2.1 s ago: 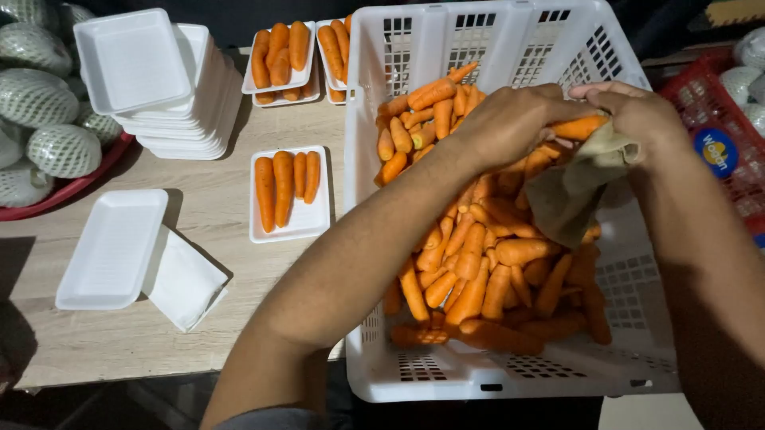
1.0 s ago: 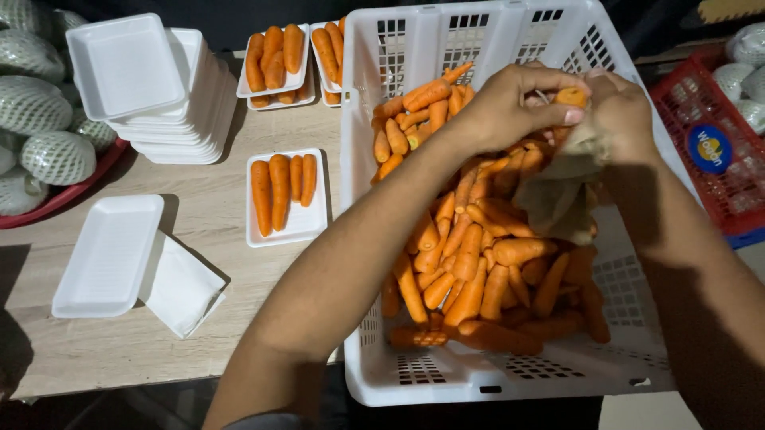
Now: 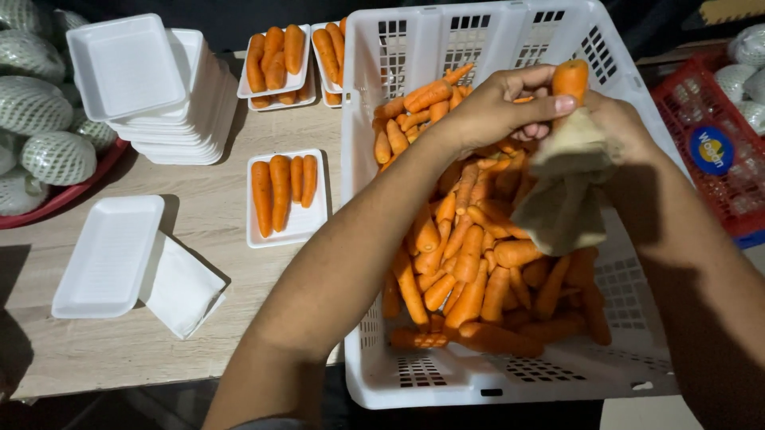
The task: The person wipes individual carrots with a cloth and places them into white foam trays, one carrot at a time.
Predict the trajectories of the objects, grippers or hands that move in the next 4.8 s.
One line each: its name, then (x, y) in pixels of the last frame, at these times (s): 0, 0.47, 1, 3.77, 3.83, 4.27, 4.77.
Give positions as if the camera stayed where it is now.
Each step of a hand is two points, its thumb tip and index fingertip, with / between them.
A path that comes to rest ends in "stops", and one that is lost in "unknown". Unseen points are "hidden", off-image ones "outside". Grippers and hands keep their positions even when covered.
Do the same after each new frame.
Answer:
beige cloth: (567, 185) (545, 171) (563, 175) hidden hidden hidden (571, 185)
short carrot: (569, 90) (520, 80) (548, 122) (299, 209) (299, 209) (298, 204) (301, 203)
left hand: (571, 106)/(578, 98) (529, 94)/(530, 79) (558, 140)/(574, 113) (313, 224)/(288, 223) (308, 228)/(287, 224) (302, 228)/(284, 221) (264, 217)/(254, 216)
right hand: (543, 100)/(544, 111) (574, 74)/(547, 87) (600, 80)/(576, 89) unknown

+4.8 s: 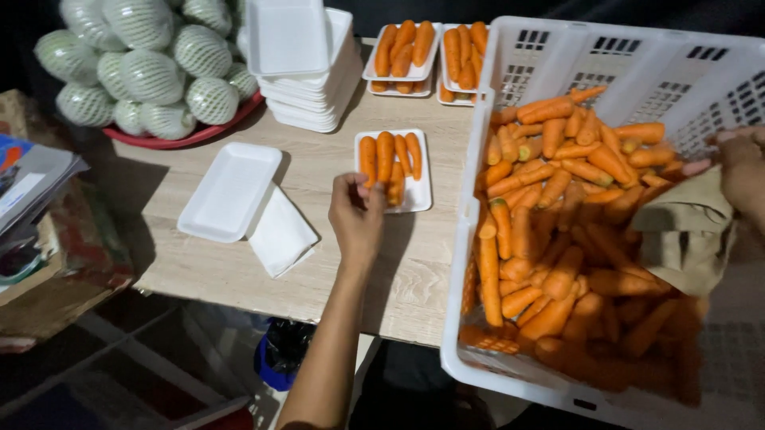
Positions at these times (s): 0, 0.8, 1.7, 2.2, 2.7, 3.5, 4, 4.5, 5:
beige cloth: (686, 229) (687, 224) (695, 192) (746, 207) (745, 171) (752, 192) (733, 193) (720, 193) (696, 178)
long carrot: hidden hidden hidden (762, 157) (751, 117) (748, 144) outside (747, 140) (743, 118)
left hand: (375, 185)/(366, 182) (576, 217)/(693, 157) (696, 126)/(704, 151) outside/(753, 188) (735, 131)/(731, 139) (723, 145)/(744, 146) (753, 137)/(739, 141) (754, 126)/(736, 169) (717, 102)/(693, 148)
right hand: (724, 134)/(713, 142) (730, 125)/(719, 137) (762, 103)/(749, 76) outside outside outside outside outside/(720, 104) (731, 107)/outside

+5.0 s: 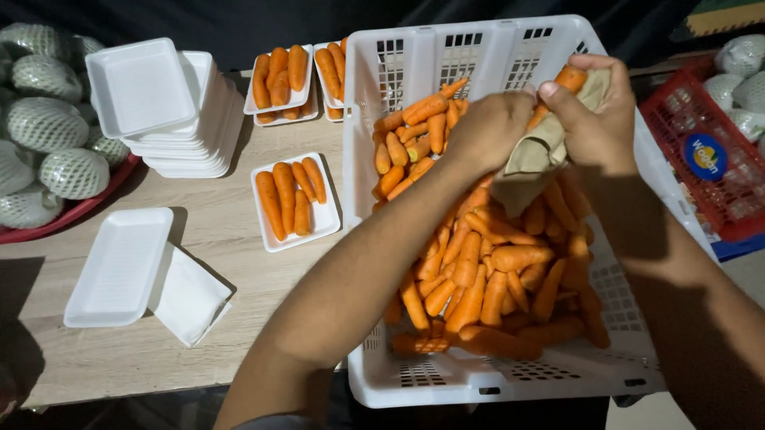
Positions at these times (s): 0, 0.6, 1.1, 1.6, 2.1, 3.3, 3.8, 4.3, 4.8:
beige cloth: (540, 153) (531, 168) (525, 173) (537, 178) (526, 174) (542, 165) (591, 169) (572, 184) (567, 187)
long carrot: (557, 96) (528, 115) (523, 101) (528, 106) (524, 91) (532, 115) (548, 129) (509, 19) (262, 91)
left hand: (529, 87)/(532, 127) (553, 99)/(548, 96) (547, 89)/(524, 78) (535, 90)/(546, 65) (538, 103)/(520, 96) (531, 108)/(530, 124) (567, 142)/(580, 110) (512, 27)/(519, 12) (246, 73)/(255, 63)
right hand: (545, 88)/(573, 65) (515, 118)/(550, 74) (509, 126)/(530, 96) (507, 133)/(504, 108) (517, 116)/(533, 104) (553, 88)/(566, 87) (552, 101)/(551, 126) (545, 111)/(534, 118) (534, 111)/(530, 120)

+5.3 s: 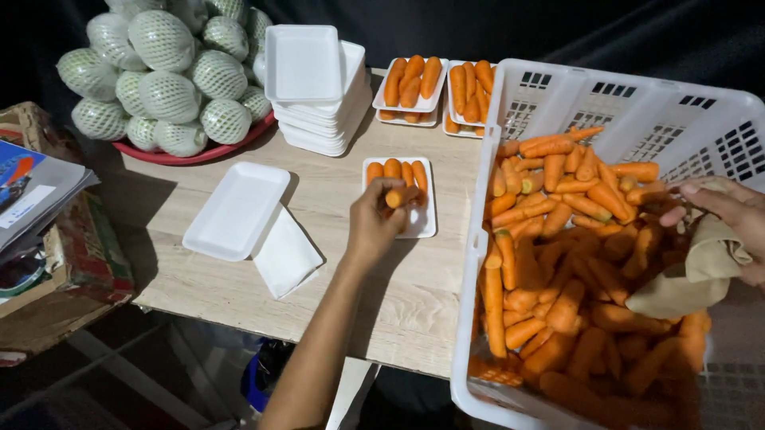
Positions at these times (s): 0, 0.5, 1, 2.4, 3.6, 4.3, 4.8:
beige cloth: (696, 269) (696, 267) (693, 264) (693, 260) (614, 256) (607, 254) (607, 254)
long carrot: (403, 196) (413, 226) (417, 226) (436, 204) (408, 231) (439, 155) (373, 262)
left hand: (398, 210)/(402, 184) (412, 241)/(417, 223) (422, 243)/(426, 229) (440, 220)/(436, 218) (408, 241)/(417, 222) (425, 169)/(435, 132) (357, 184)/(369, 166)
right hand: (680, 182)/(669, 188) (679, 178)/(669, 183) (675, 181)/(661, 183) (669, 184)/(660, 181) (621, 202)/(630, 208) (439, 161)/(456, 133) (363, 303)/(367, 250)

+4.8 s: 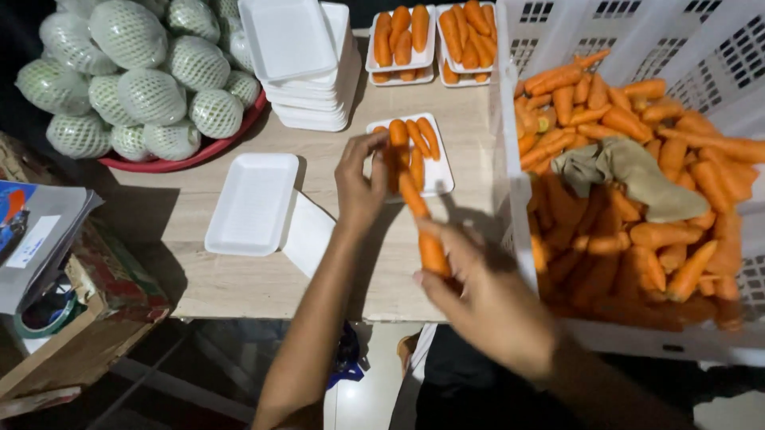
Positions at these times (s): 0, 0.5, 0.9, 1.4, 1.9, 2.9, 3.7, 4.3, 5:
short carrot: (416, 168) (416, 168) (416, 168) (416, 168) (416, 168) (416, 168) (416, 168) (416, 168) (409, 73)
long carrot: (424, 227) (442, 212) (442, 197) (440, 176) (438, 168) (435, 166) (435, 166) (435, 166) (432, 65)
white foam tray with carrots: (410, 156) (410, 156) (410, 156) (410, 156) (410, 156) (409, 157) (408, 155) (407, 156) (403, 52)
small thin carrot: (429, 137) (436, 145) (438, 145) (436, 135) (432, 134) (424, 134) (424, 134) (424, 134) (420, 29)
small thin carrot: (417, 137) (417, 137) (417, 137) (417, 137) (417, 137) (417, 137) (417, 137) (417, 137) (409, 34)
left hand: (377, 153)/(387, 132) (437, 165)/(443, 122) (433, 161)/(440, 137) (434, 152)/(440, 130) (429, 153)/(437, 130) (399, 154)/(384, 146) (415, 158)/(404, 162) (382, 185)/(377, 181) (367, 84)/(369, 78)
right hand: (423, 269)/(416, 217) (434, 234)/(440, 206) (434, 217)/(440, 191) (435, 190)/(440, 169) (436, 194)/(448, 179) (433, 191)/(444, 165) (435, 197)/(448, 169) (438, 195)/(447, 168) (435, 188)/(448, 167)

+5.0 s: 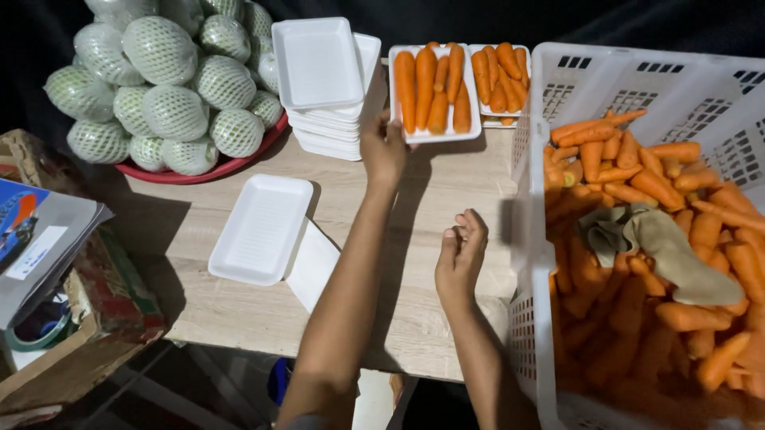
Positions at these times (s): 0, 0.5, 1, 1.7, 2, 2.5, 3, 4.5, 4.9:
beige cloth: (655, 247) (655, 247) (655, 247) (655, 247) (655, 247) (655, 247) (609, 239) outside (736, 224)
short carrot: (438, 113) (439, 80) stops
long carrot: (461, 106) (459, 76) (457, 84) stops
white foam tray with carrots: (434, 92) (439, 64) stops
empty white foam tray: (317, 63) (317, 63) (317, 63) (317, 63) (317, 63) (307, 57) hidden outside outside
small thin carrot: (454, 72) (459, 48) stops
small thin carrot: (441, 73) (447, 49) stops
left hand: (394, 119)/(397, 113) (397, 80)/(400, 77) (394, 77)/(398, 75) (412, 77)/(385, 40) (286, 82)/(263, 58) (275, 77)/(269, 74) unknown
right hand: (452, 232)/(468, 213) (440, 233)/(453, 214) (435, 234)/(446, 214) (436, 241)/(443, 220) (433, 243)/(436, 223) outside/(371, 424) (640, 260)/(635, 225) outside (723, 229)/(720, 220)

